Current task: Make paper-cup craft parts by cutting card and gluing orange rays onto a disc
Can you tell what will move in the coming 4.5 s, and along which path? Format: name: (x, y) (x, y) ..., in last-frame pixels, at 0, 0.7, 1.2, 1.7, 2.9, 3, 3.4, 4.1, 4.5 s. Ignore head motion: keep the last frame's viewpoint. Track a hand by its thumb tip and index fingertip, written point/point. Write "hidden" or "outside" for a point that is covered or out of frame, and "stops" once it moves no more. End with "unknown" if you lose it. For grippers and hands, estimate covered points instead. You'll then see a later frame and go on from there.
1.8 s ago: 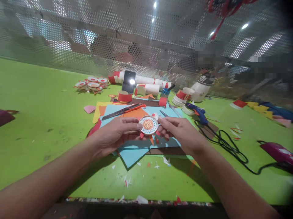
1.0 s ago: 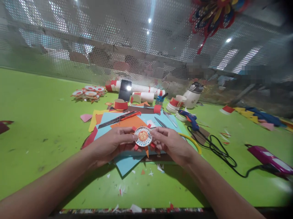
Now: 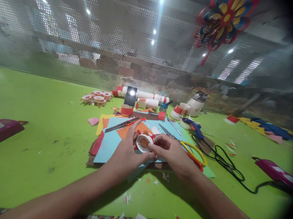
left hand: (156, 153)/(142, 123) (153, 152)/(150, 135) (155, 154)/(154, 136) (155, 156)/(156, 139) (151, 145)/(149, 145) (151, 145)/(149, 145) (152, 145)/(150, 146) (153, 144)/(153, 140) (153, 141)/(152, 141)
right hand: (148, 145)/(154, 147) (150, 147)/(154, 149) (153, 145)/(156, 151) (155, 144)/(155, 151) (151, 153)/(150, 160) (151, 153)/(151, 161) (152, 153)/(153, 161) (150, 153)/(151, 161) (152, 147)/(152, 147)

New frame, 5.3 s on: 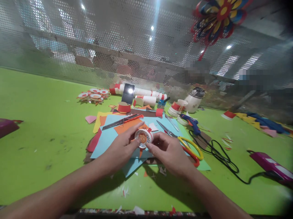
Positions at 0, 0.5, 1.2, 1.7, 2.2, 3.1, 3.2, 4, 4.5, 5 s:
decorated paper-cup disc with red and orange rays: (143, 139) (144, 137) (147, 142) (150, 143) (150, 142) (153, 150) (153, 150) (153, 151) (153, 148) (150, 139)
left hand: (146, 137)/(147, 126) (146, 136)/(137, 117) (146, 145)/(148, 132) (150, 143)/(156, 136) (151, 143)/(155, 134) (141, 155)/(156, 134) (142, 154)/(156, 135) (145, 156)/(157, 136) (143, 144)/(155, 134) (143, 142)/(154, 127)
right hand: (145, 143)/(147, 144) (149, 142)/(149, 143) (151, 142)/(151, 141) (154, 140)/(150, 142) (154, 139)/(149, 138) (161, 142)/(162, 144) (162, 141)/(163, 144) (164, 145)/(162, 149) (162, 144)/(164, 151) (155, 144)/(155, 158)

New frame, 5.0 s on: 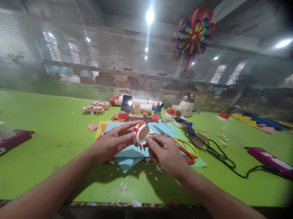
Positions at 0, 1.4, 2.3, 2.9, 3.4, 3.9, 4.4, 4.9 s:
decorated paper-cup disc with red and orange rays: (142, 134) (144, 146) (146, 144) (143, 136) (145, 136) (145, 137) (144, 138) (140, 142)
left hand: (136, 135)/(144, 123) (139, 142)/(148, 136) (142, 141)/(151, 133) (137, 136)/(145, 125) (140, 141)/(148, 128) (141, 142)/(150, 130) (139, 142)/(148, 130) (134, 135)/(142, 134)
right hand: (147, 138)/(148, 151) (152, 142)/(148, 141) (152, 140)/(149, 142) (143, 148)/(143, 151) (145, 148)/(142, 156) (144, 150)/(142, 160) (141, 151)/(137, 158) (159, 129)/(159, 136)

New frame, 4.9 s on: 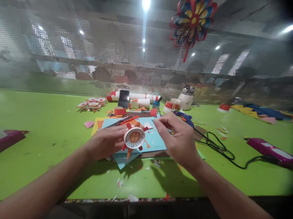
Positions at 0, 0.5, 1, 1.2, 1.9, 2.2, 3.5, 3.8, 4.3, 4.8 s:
decorated paper-cup disc with red and orange rays: (135, 138) (133, 136) (139, 131) (139, 130) (141, 129) (141, 127) (138, 130) (137, 128) (140, 134) (140, 135)
left hand: (128, 132)/(137, 130) (128, 129)/(138, 125) (131, 129)/(140, 127) (134, 135)/(140, 128) (133, 138)/(134, 134) (127, 132)/(137, 129) (130, 129)/(138, 129) (130, 129)/(133, 131) (133, 134)/(139, 131) (134, 135)/(138, 134)
right hand: (154, 124)/(154, 131) (142, 131)/(142, 140) (146, 126)/(147, 133) (145, 126)/(147, 133) (148, 124)/(146, 130) (149, 124)/(146, 128) (137, 144)/(139, 130) (142, 139)/(138, 126) (146, 126)/(143, 130) (147, 126)/(146, 128)

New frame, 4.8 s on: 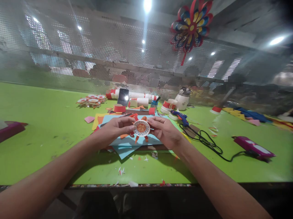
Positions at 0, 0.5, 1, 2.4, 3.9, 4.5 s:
decorated paper-cup disc with red and orange rays: (141, 128) (145, 138) (143, 136) (140, 125) (136, 119) (140, 125)
left hand: (136, 128)/(139, 128) (142, 139)/(146, 137) (140, 135)/(143, 134) (135, 125)/(137, 125) (132, 120)/(134, 120) (135, 124)/(137, 125)
right hand: (148, 120)/(146, 122) (139, 129)/(144, 132) (148, 116)/(148, 126) (153, 115)/(152, 120) (144, 132)/(143, 129) (146, 118)/(144, 127)

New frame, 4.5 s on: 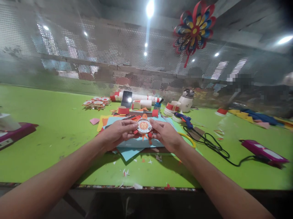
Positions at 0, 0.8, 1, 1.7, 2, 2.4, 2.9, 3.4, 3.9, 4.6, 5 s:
decorated paper-cup disc with red and orange rays: (144, 127) (146, 127) (146, 127) (143, 128) (142, 128) (142, 128) (144, 131) (130, 115) (129, 115) (134, 117) (135, 119)
left hand: (139, 126)/(141, 127) (143, 134)/(144, 125) (143, 135)/(144, 126) (140, 124)/(145, 127) (140, 124)/(142, 128) (140, 125)/(140, 129) (142, 128)/(142, 131) (127, 113)/(129, 115) (126, 113)/(128, 116) (130, 113)/(131, 117) (132, 116)/(133, 119)
right hand: (150, 120)/(148, 129) (151, 120)/(147, 127) (152, 120)/(149, 128) (148, 123)/(148, 128) (148, 124)/(146, 128) (148, 127)/(146, 128) (152, 118)/(149, 127) (153, 117)/(150, 126) (150, 121)/(149, 128) (143, 128)/(144, 136) (140, 130)/(142, 138)

